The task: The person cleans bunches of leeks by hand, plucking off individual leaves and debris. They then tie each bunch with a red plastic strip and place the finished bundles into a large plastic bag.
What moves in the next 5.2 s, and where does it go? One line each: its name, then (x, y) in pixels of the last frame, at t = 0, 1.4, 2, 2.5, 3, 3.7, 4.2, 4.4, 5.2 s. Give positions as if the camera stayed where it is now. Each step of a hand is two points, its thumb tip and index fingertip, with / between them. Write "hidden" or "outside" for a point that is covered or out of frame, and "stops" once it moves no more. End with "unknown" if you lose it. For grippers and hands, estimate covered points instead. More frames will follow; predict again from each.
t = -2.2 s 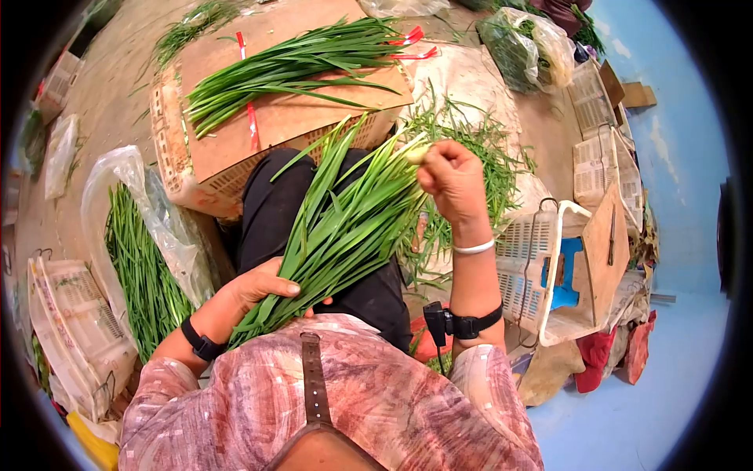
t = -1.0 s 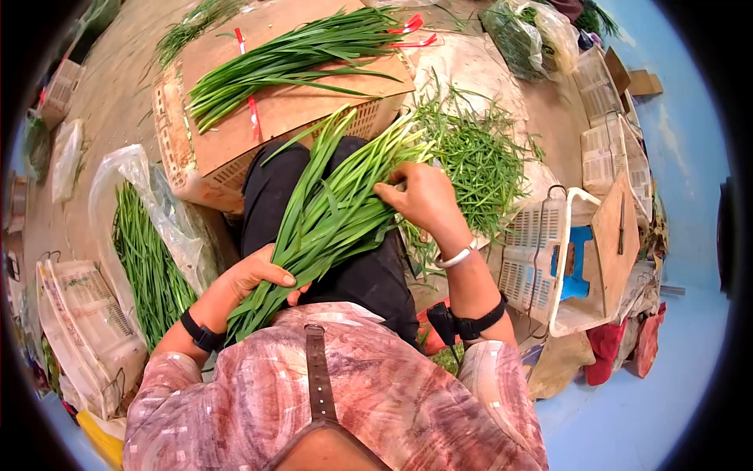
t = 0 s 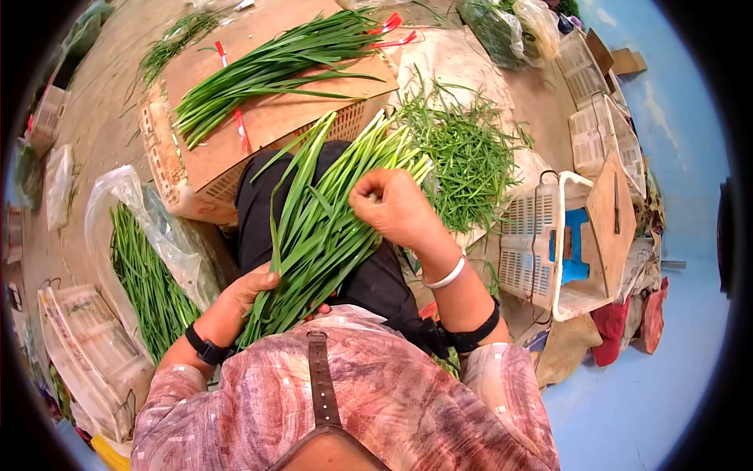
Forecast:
bunch of green leeks: (322, 230) (330, 223) (335, 225) (334, 226) (329, 235) (339, 233) (343, 233) (341, 232) (259, 222)
left hand: (274, 272)/(325, 267) (268, 275)/(317, 263) (302, 298)/(316, 259) (309, 301)/(321, 262) (292, 296)/(312, 265) (311, 303)/(316, 254) (282, 298)/(311, 259) (312, 326)/(319, 268) (237, 282)/(295, 256)
right hand: (352, 197)/(356, 197) (410, 145)/(415, 129) (435, 187)/(446, 159) (391, 225)/(408, 208) (391, 210)/(400, 192) (477, 176)/(484, 177) (409, 161)/(429, 124) (390, 145)/(412, 117) (353, 159)/(348, 150)

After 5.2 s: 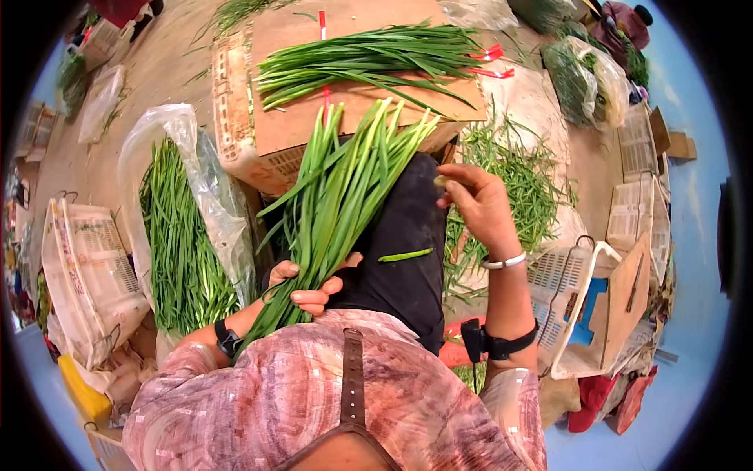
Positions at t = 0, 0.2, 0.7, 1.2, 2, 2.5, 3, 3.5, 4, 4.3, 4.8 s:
bunch of green leeks: (333, 212) (330, 212) (328, 219) (328, 216) (327, 219) (347, 217) (344, 217) (350, 219) (354, 220) (350, 223) (348, 228)
left hand: (295, 266)/(357, 255) (292, 264)/(352, 257) (294, 256)/(351, 257) (263, 239)/(352, 254) (319, 288)/(350, 293) (310, 285)/(349, 282) (314, 283)/(347, 281) (313, 276)/(349, 282) (314, 271)/(352, 277) (314, 271)/(354, 278) (304, 270)/(353, 267)
right hand: (444, 181)/(440, 170) (399, 149)/(400, 132) (370, 154)/(377, 150) (388, 179)/(391, 176) (359, 153)/(361, 150) (418, 152)/(422, 150) (414, 130)/(407, 123) (410, 170)/(413, 158) (409, 191)/(416, 171) (403, 189)/(413, 165) (414, 214)/(415, 194)

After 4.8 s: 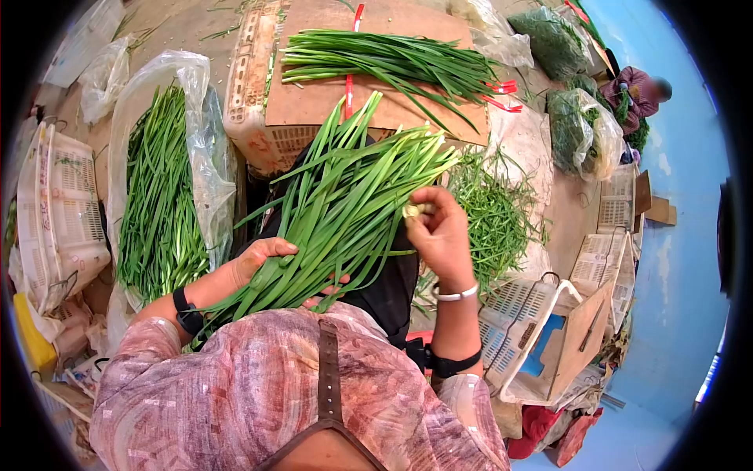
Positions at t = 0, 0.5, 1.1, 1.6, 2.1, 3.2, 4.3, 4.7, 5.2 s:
bunch of green leeks: (344, 214) (341, 213) (338, 212) (337, 217) (347, 211) (309, 235) (418, 108) (427, 102) (431, 98)
left hand: (293, 245)/(338, 254) (297, 249)/(340, 261) (301, 261)/(339, 263) (295, 241)/(337, 254) (312, 269)/(337, 256) (228, 232)/(280, 193) (321, 6)/outside (389, 156)/(384, 142) (399, 156)/(383, 150)
right hand: (410, 214)/(415, 196) (402, 172)/(404, 171) (389, 188)/(404, 186) (396, 186)/(399, 188) (500, 226)/(505, 220) (384, 283)/(382, 187) (415, 167)/(415, 161) (433, 161)/(423, 149) (439, 152)/(425, 148)

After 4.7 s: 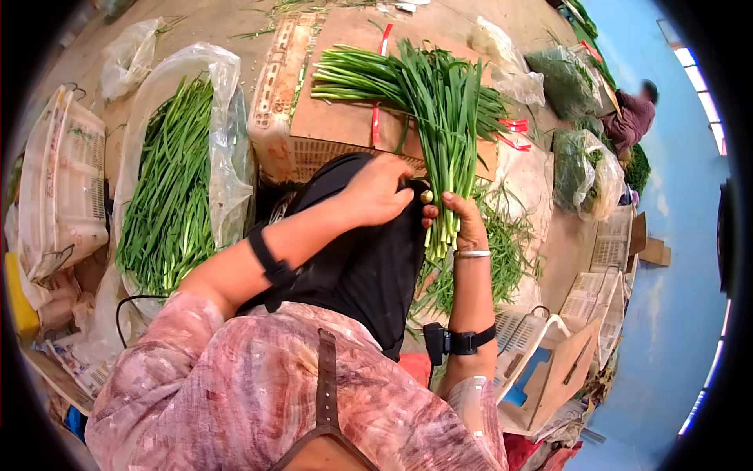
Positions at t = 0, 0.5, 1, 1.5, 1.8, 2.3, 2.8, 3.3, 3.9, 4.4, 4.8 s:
bunch of green leeks: (447, 135) (451, 132) (452, 137) (446, 134) (442, 141) (441, 140) (396, 101) (386, 119) (377, 107) (382, 112) (424, 93)
single leek stalk: hidden hidden (409, 165) (405, 161) (410, 181) hidden hidden hidden hidden hidden hidden
loose leek leaf: hidden hidden hidden hidden hidden hidden hidden (377, 122) (387, 133) (570, 225) hidden
left hand: (406, 182)/(403, 168) (413, 183)/(398, 175) (423, 135)/(420, 143) (407, 118)/(406, 120) (416, 140)/(418, 138) (395, 188)/(385, 192) (395, 145)/(408, 173) (373, 150)/(421, 157) (389, 164)/(410, 167) (399, 166)/(407, 170) (420, 166)/(419, 162)
right hand: (446, 191)/(438, 179) (453, 183)/(440, 178) (460, 183)/(444, 178) (452, 182)/(427, 174) (445, 186)/(418, 175) (445, 189)/(426, 183) (412, 163)/(393, 159) (437, 174)/(455, 160) (399, 176)/(407, 175) (542, 229)/(535, 221) (430, 153)/(415, 160)

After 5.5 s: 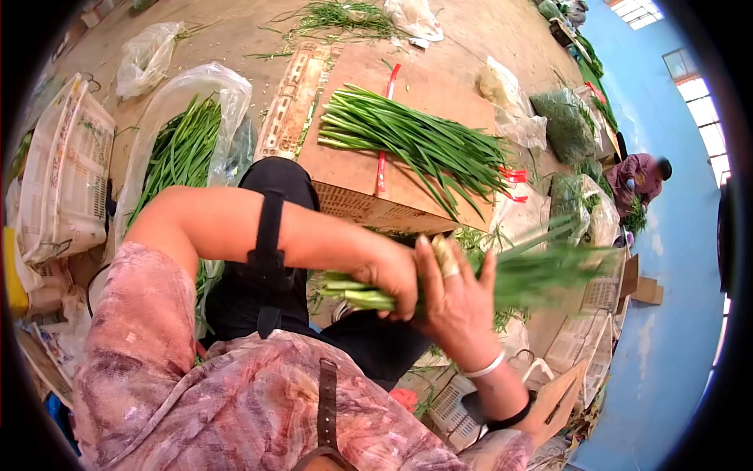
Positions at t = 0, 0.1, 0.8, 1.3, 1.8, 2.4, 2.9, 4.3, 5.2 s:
bunch of green leeks: (476, 283) (437, 304) (465, 255) (540, 171) (497, 201) (447, 201) (441, 97) (400, 112) (406, 105)
left hand: (403, 308)/(410, 303) (380, 323)/(385, 318) (358, 112)/(365, 120) (417, 150)/(463, 152) (423, 164)/(436, 162) (454, 171)/(444, 154) (370, 137)/(373, 151) (380, 139)/(384, 143) (226, 130)/(196, 122)
right hand: (413, 295)/(425, 234) (394, 301)/(403, 255) (441, 238)/(450, 224) (456, 167)/(459, 157) (449, 198)/(449, 157) (445, 213)/(464, 178) (422, 94)/(418, 78) (381, 115)/(386, 81) (366, 123)/(368, 103)

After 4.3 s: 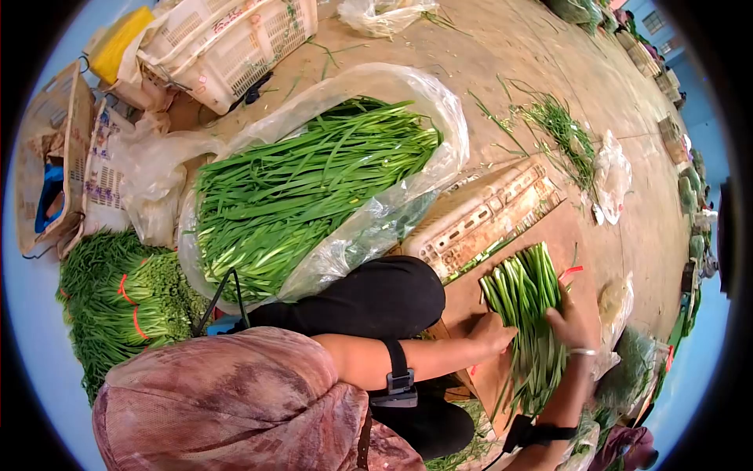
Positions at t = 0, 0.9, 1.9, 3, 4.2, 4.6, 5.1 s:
thick bunch of untrimmed leeks: (335, 177) (335, 177) (363, 174) (342, 181) (359, 191) (349, 190) (346, 191)
left hand: (515, 326)/(513, 326) (412, 173)/(392, 131) (376, 132)/(382, 127) (391, 193)/(405, 165) (426, 166)/(431, 149) (418, 171)/(432, 155) (419, 169)/(417, 154)
right hand: (536, 314)/(564, 276) (523, 317)/(540, 301) (412, 175)/(422, 160) (429, 155)/(434, 156) (431, 168)/(430, 161) (432, 164)/(434, 164) (430, 160)/(433, 161)

